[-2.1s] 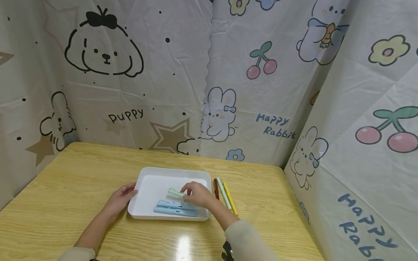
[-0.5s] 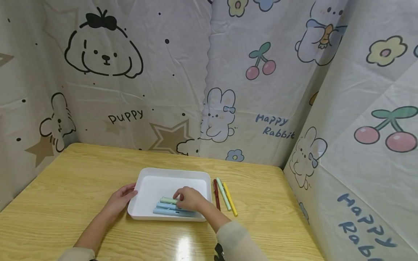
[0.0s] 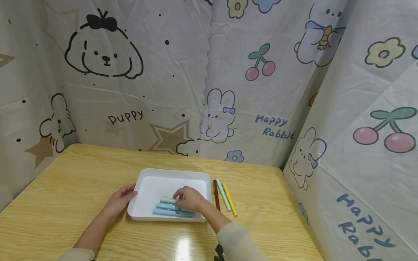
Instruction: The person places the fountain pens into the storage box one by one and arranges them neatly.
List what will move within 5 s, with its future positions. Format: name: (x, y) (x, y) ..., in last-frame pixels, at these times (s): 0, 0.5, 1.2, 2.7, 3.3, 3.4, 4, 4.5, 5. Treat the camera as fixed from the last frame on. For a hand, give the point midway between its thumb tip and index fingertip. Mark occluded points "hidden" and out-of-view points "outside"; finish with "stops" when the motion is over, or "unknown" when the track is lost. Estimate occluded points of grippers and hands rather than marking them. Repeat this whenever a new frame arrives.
right hand: (176, 199) (180, 193) (196, 184) (228, 188) (229, 192) stops

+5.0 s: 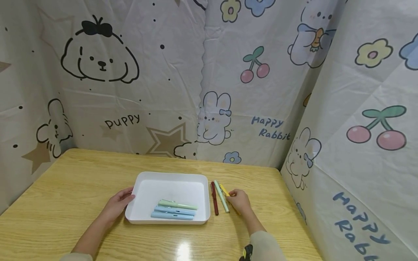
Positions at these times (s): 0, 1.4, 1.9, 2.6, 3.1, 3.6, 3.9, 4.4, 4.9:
yellow fountain pen: (231, 199) (224, 189) (216, 189) (205, 188) (198, 188) (192, 190) (187, 191) (181, 194) (181, 197)
right hand: (226, 195) (220, 187) (212, 187) (202, 187) (196, 187) (189, 189) (185, 190) (179, 193) (179, 196)

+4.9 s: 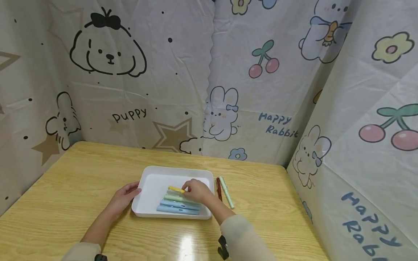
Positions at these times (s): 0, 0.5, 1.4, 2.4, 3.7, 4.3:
right hand: (184, 190) (183, 191) (183, 191) (190, 183) (215, 176) (224, 179)

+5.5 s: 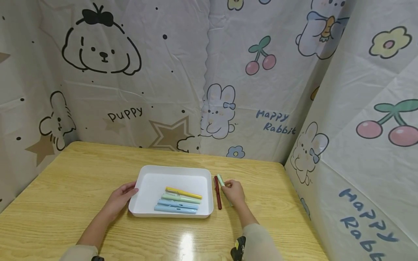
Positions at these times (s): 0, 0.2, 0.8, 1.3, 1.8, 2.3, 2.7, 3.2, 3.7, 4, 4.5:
light green fountain pen: (225, 188) (225, 188) (227, 187) (227, 185) (226, 184) (224, 184) (219, 183) (215, 183) (210, 182) (208, 182) (203, 182)
right hand: (222, 184) (223, 184) (224, 184) (225, 182) (224, 181) (221, 180) (217, 179) (213, 180) (209, 179) (207, 180) (202, 180)

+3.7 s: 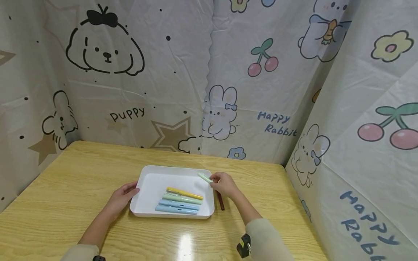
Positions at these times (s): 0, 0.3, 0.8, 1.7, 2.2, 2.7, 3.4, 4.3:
light green fountain pen: (212, 183) (210, 183) (205, 183) (191, 183) (189, 185) (186, 187) stops
right hand: (210, 180) (208, 181) (203, 180) (189, 182) (186, 184) (183, 185) stops

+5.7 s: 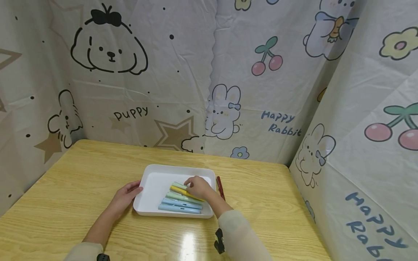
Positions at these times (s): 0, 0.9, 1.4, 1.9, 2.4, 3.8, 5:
right hand: (186, 186) (190, 183) (196, 177) (207, 174) (217, 176) (219, 183) (223, 182)

